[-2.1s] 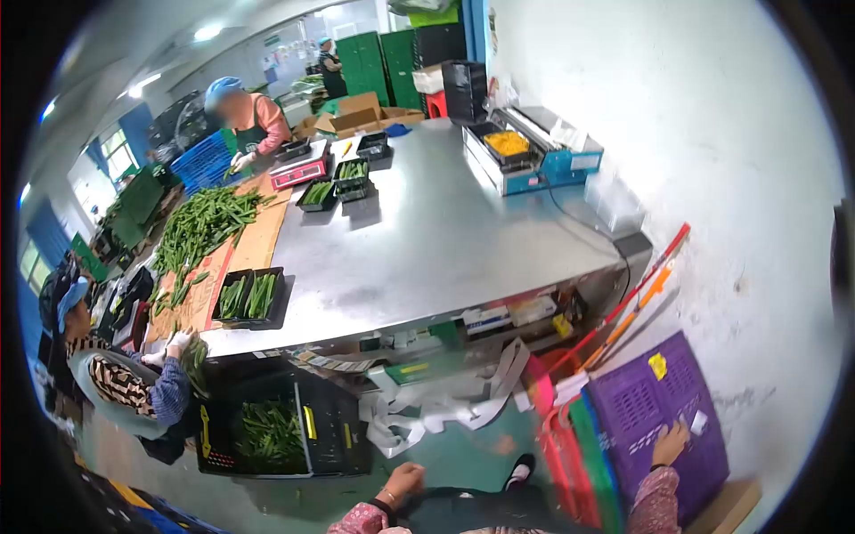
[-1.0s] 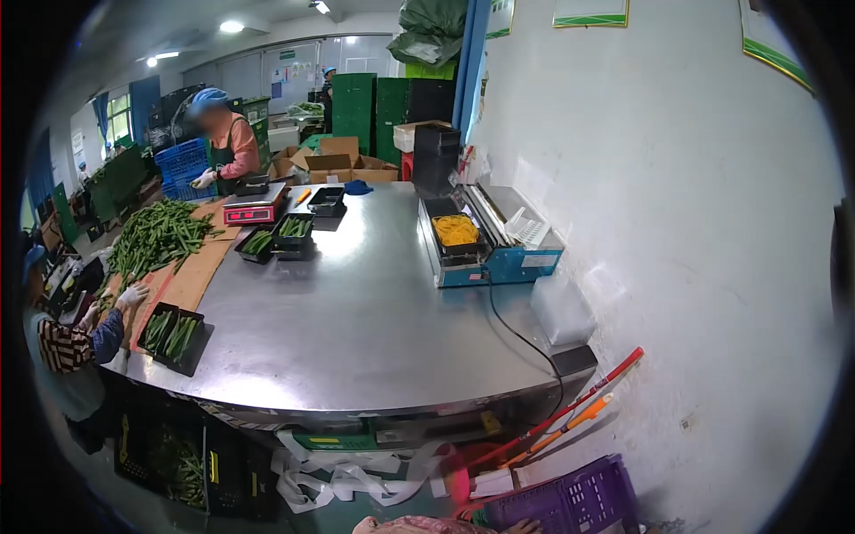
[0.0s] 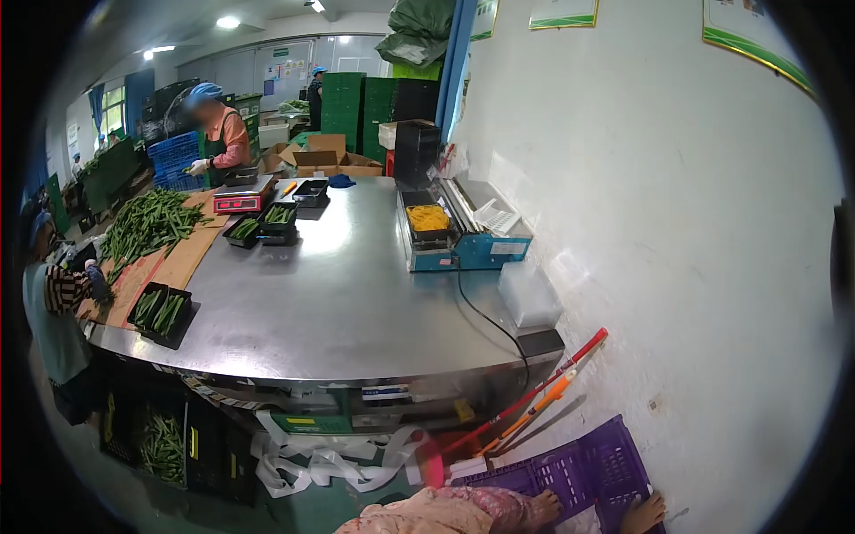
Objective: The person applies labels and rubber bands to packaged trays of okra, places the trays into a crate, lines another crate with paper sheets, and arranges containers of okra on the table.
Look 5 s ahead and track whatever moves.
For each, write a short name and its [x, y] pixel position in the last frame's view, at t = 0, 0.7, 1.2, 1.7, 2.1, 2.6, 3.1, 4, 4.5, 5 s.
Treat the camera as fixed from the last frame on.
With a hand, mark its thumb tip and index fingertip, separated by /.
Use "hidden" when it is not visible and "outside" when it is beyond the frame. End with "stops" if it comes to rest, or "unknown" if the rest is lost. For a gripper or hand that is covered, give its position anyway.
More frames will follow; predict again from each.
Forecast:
purple folding crate: [574, 487] [567, 493] [572, 505] [577, 516] outside outside outside outside outside outside
left hand: [550, 516]/[557, 510] outside unknown

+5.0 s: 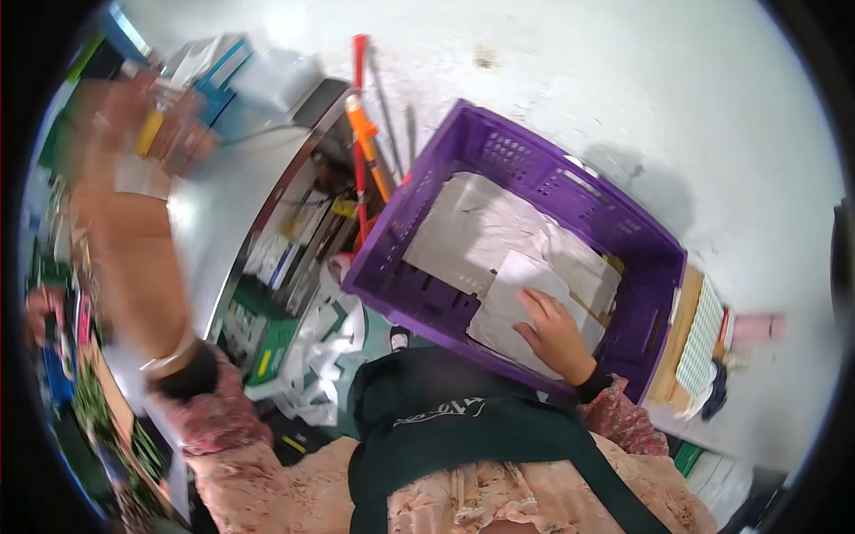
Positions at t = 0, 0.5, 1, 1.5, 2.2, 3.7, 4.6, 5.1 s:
black tray of okra: [148, 449] [148, 449] [148, 449] [145, 456] [146, 337] [140, 328] stops
black tray of okra: [153, 437] [153, 437] [153, 437] [153, 437] [169, 296] hidden [143, 283] [143, 283]
black tray of okra: [106, 325] [106, 325] [106, 325] [106, 325] [106, 325] [106, 325] [154, 403] [183, 402]
black tray of okra: [103, 284] [103, 284] [103, 284] [103, 284] [103, 284] [103, 284] [127, 339] [153, 368]
right hand: [517, 330]/[522, 294] [332, 329]/[308, 308] [211, 364]/[209, 357] [153, 419]/[151, 416] [169, 283]/[169, 273] [103, 289]/[108, 288] [129, 335]/[131, 336] [156, 365]/[161, 359]

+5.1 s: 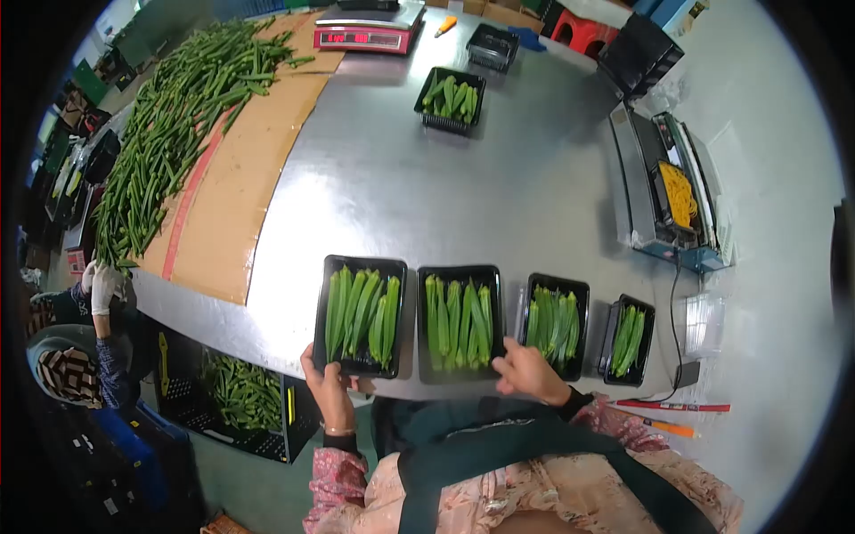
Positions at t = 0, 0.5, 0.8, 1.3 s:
black tray of okra: [361, 315] [376, 328] [386, 338] [386, 338]
black tray of okra: [450, 99] [450, 99] [432, 99] [283, 247]
left hand: [336, 365]/[320, 344] [336, 363]/[324, 340] [292, 336]/[288, 327] [253, 287]/[258, 273]
right hand: [497, 360]/[505, 361] [476, 121]/[475, 126] [451, 120]/[447, 122] [343, 271]/[350, 268]

